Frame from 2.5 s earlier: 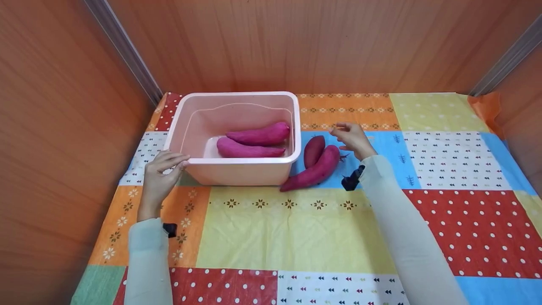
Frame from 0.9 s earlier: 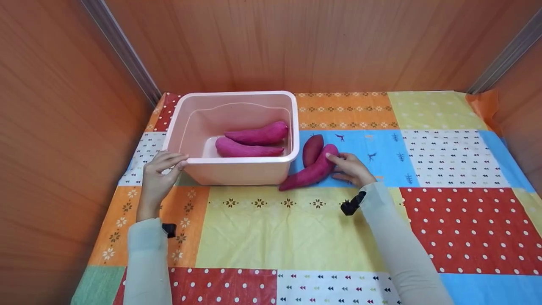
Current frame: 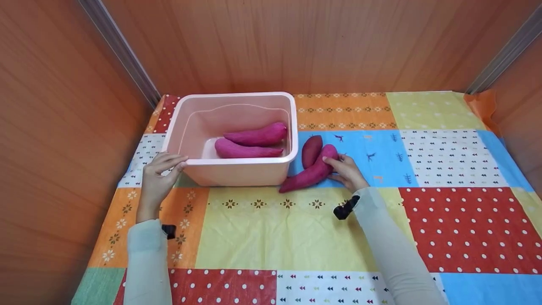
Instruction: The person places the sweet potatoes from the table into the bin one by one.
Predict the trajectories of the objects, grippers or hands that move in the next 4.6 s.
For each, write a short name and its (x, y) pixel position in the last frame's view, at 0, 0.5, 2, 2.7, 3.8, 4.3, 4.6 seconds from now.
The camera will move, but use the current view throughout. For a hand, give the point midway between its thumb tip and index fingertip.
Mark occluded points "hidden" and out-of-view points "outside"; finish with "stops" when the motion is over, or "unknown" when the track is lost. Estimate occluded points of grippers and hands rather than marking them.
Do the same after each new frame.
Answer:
long curved magenta sweet potato: (316, 172) (317, 174) (322, 176) (326, 171) (329, 155) (330, 146) (330, 142)
right hand: (327, 156) (327, 156) (331, 153) (330, 149) (329, 129) (327, 121) (327, 116)

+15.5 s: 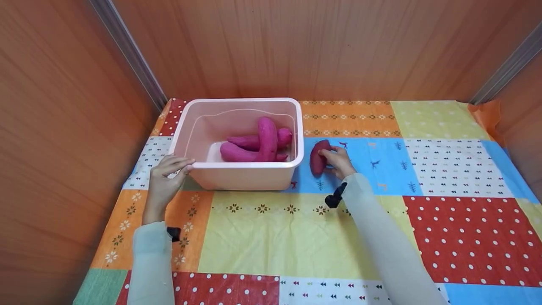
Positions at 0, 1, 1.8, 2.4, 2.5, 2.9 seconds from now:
small dark red sweet potato: (318, 158) (322, 149) (321, 140) (320, 131) (319, 130) (312, 123)
right hand: (322, 149) (322, 139) (319, 130) (316, 123) (316, 121) (309, 114)

